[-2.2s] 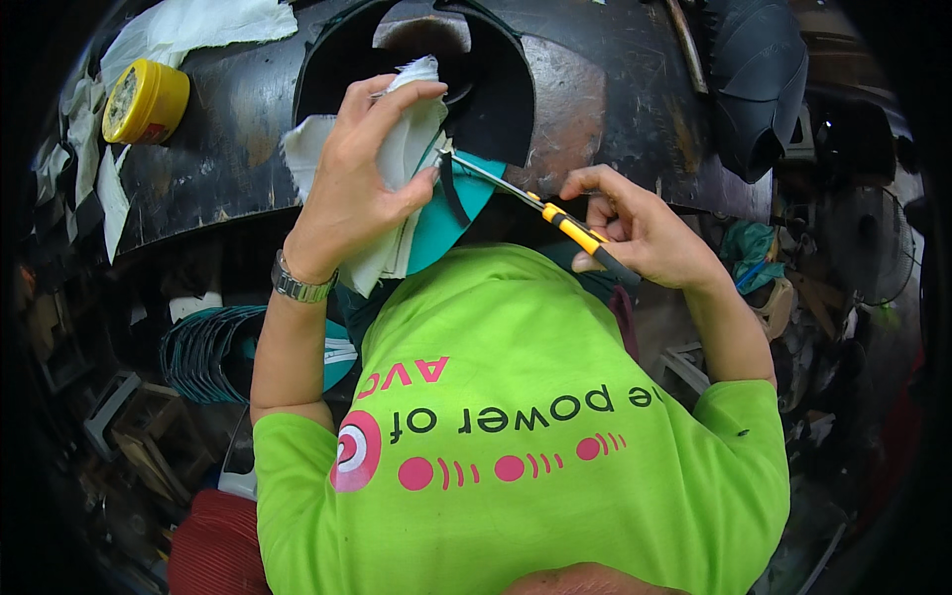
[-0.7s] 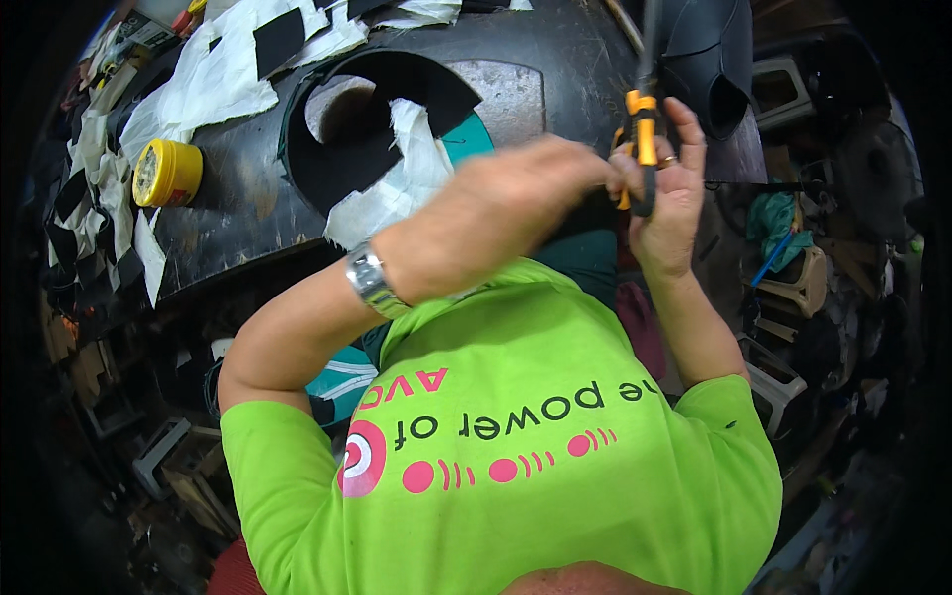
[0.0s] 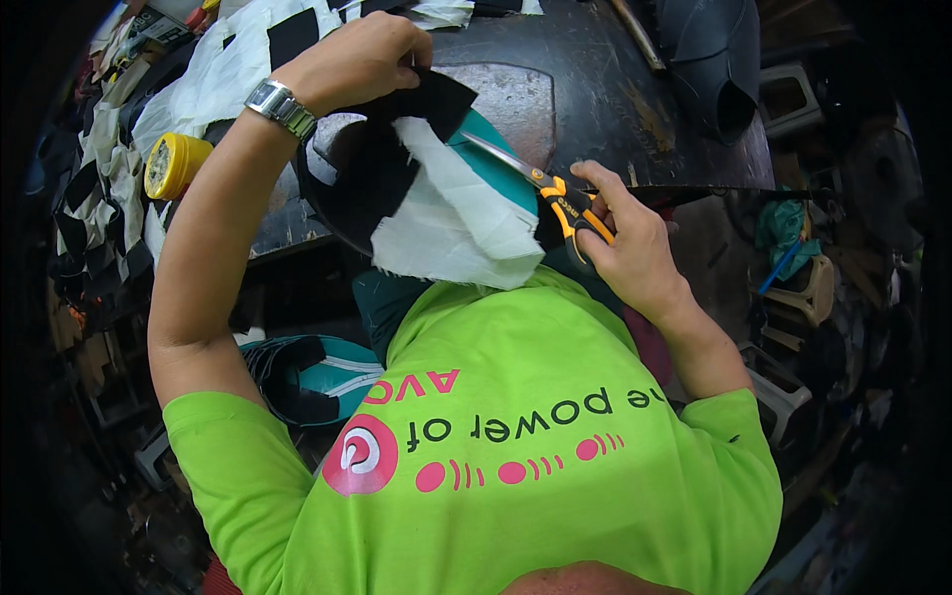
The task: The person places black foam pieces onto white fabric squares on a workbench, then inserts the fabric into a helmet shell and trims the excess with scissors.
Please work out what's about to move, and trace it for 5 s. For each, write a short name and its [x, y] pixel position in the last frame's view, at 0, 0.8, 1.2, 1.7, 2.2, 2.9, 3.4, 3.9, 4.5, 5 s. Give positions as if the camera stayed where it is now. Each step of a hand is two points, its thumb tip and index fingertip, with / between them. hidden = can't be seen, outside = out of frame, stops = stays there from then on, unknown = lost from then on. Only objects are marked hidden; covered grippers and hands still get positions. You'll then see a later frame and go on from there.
yellow and black scissors: [550, 187] [548, 205] [548, 197] [545, 178] [533, 190] [576, 194] [545, 177] [546, 189] [541, 193] [537, 196]
black and teal shell with white fabric lining: [416, 176] [423, 191] [422, 187] [421, 185] [434, 187] [441, 188] [444, 187] [442, 188] stops
left hand: [409, 78]/[419, 63] [441, 109]/[453, 99] [437, 113]/[449, 91] [440, 101]/[442, 83] [431, 99]/[452, 65] [429, 129]/[449, 104] [420, 124]/[454, 100] [428, 126]/[461, 107] [430, 136]/[466, 107] [429, 138]/[464, 109]
right hand: [587, 225]/[577, 166] [584, 246]/[575, 203] [577, 242]/[581, 192] [582, 237]/[586, 184] [569, 242]/[566, 199] [602, 243]/[609, 197] [588, 229]/[583, 180] [568, 228]/[572, 191] [562, 233]/[566, 196] [555, 231]/[561, 200]

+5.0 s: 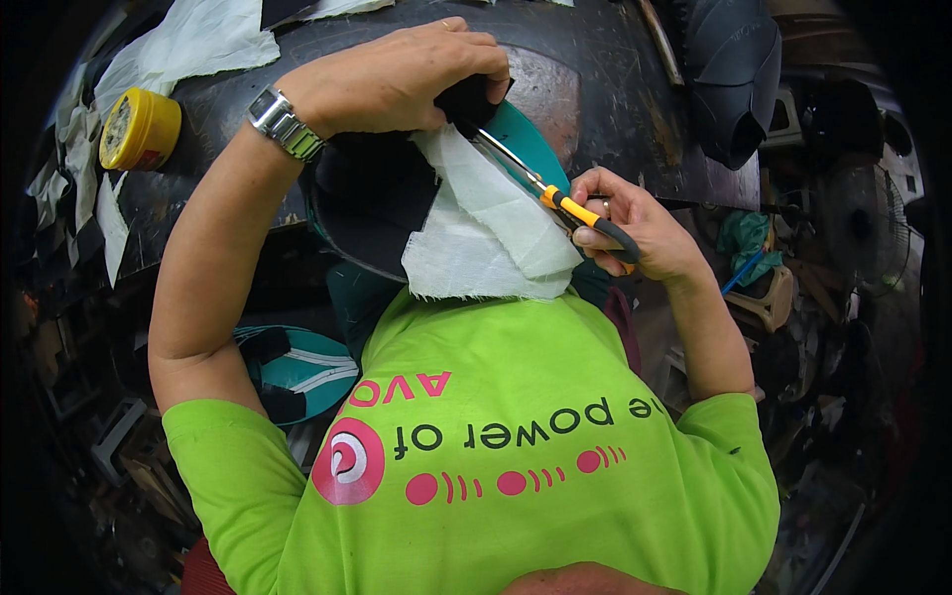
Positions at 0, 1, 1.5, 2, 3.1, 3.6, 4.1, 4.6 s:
yellow and black scissors: [552, 196] [562, 192] [563, 228] [545, 273] [560, 211] [563, 218] [554, 212] [553, 194]
black and teal shell with white fabric lining: [436, 178] [441, 161] [481, 112] [479, 112] [459, 113] [450, 108] [439, 107] [440, 124]
left hand: [438, 118]/[487, 92] [368, 229]/[377, 224] [425, 187]/[433, 160] [429, 161]/[468, 123] [412, 147]/[405, 136] [414, 178]/[421, 152] [422, 186]/[426, 170] [419, 197]/[424, 181]
right hand: [571, 237]/[574, 203] [575, 247]/[586, 211] [586, 284]/[597, 223] [572, 317]/[572, 275] [598, 218]/[556, 209] [618, 232]/[559, 218] [586, 227]/[559, 212] [597, 198]/[553, 191]

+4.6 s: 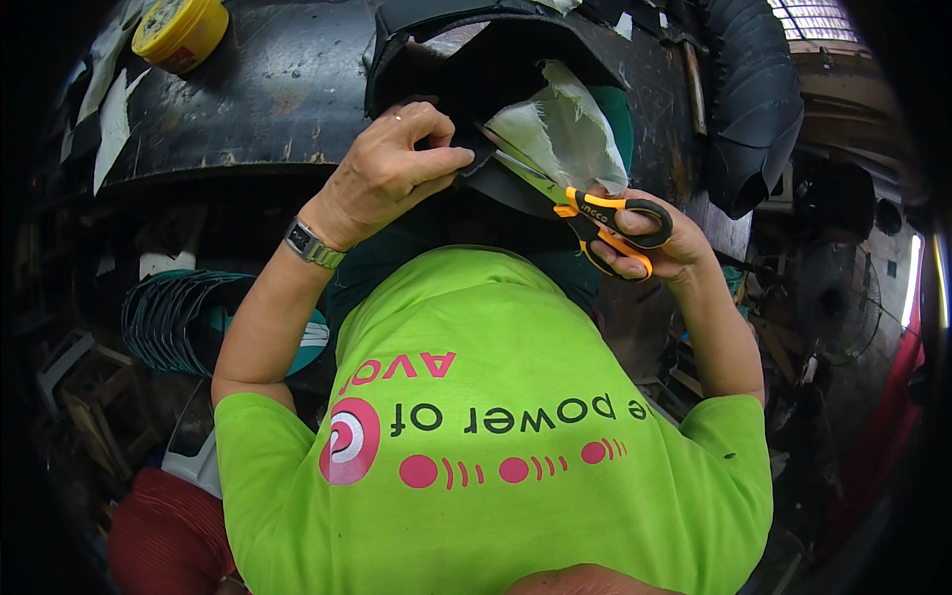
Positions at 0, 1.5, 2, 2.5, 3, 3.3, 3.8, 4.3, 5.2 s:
yellow and black scissors: [574, 202] [687, 172] [713, 159] stops
black and teal shell with white fabric lining: [498, 107] [499, 106] [506, 107] [510, 105] [504, 104] [502, 105] [514, 98] [519, 110] [512, 109]
left hand: [449, 173]/[464, 158] [452, 129]/[449, 109] [461, 118]/[464, 95] [462, 119]/[461, 96] [428, 163]/[448, 145] [423, 171]/[444, 153] [458, 156]/[480, 139] [517, 111]/[540, 76] [506, 130]/[551, 112]
right hand: [623, 214]/[575, 200] [676, 202]/[693, 170] [622, 201]/[664, 138] [511, 192]/[493, 125] [506, 151]/[491, 90] [504, 146]/[488, 88] [593, 136]/[649, 100] [613, 86]/[591, 23] [554, 31]/outside

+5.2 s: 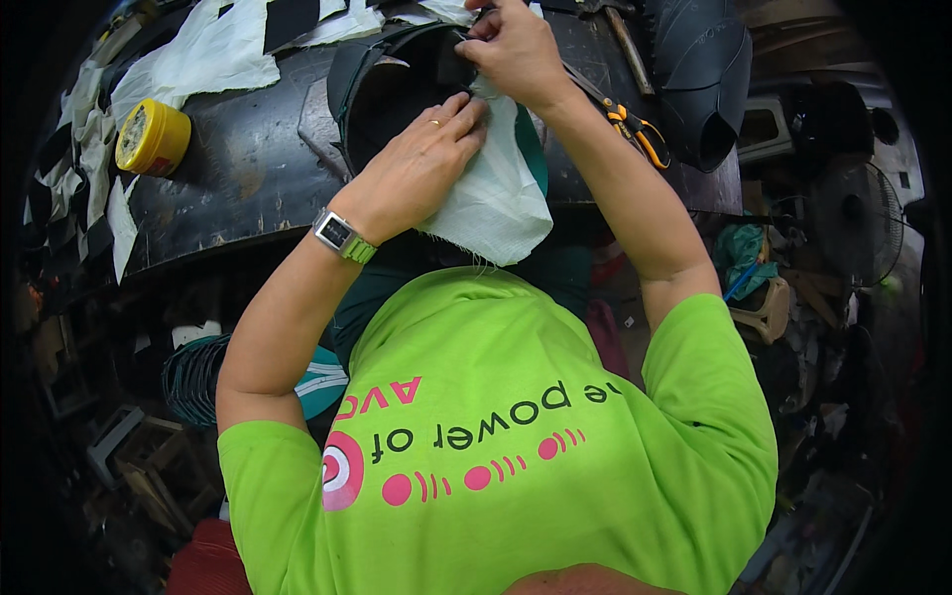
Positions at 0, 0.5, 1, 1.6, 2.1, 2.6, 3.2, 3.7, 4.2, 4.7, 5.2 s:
black and teal shell with white fabric lining: [443, 134] [442, 135] [442, 129] [443, 133] [440, 126] [424, 131] [429, 129] [432, 127] [321, 101] [243, 181] [277, 128]
left hand: [443, 154]/[480, 124] [443, 154]/[476, 122] [424, 150]/[449, 94] [414, 150]/[473, 84] [352, 108]/[313, 27] [354, 108]/[336, 61] [381, 135]/[349, 77] [494, 221]/[490, 189] [361, 138]/[368, 90] [219, 245]/[251, 180] [312, 166]/[339, 127]
right hand: [459, 48]/[464, 4] [488, 92]/[508, 40] [513, 88]/[515, 37] [521, 99]/[483, 69] [582, 105]/[625, 48] [504, 139]/[529, 57] [546, 35]/outside [504, 94]/[526, 31] [362, 183]/[377, 51] [306, 330]/[224, 286] [359, 234]/[375, 74]

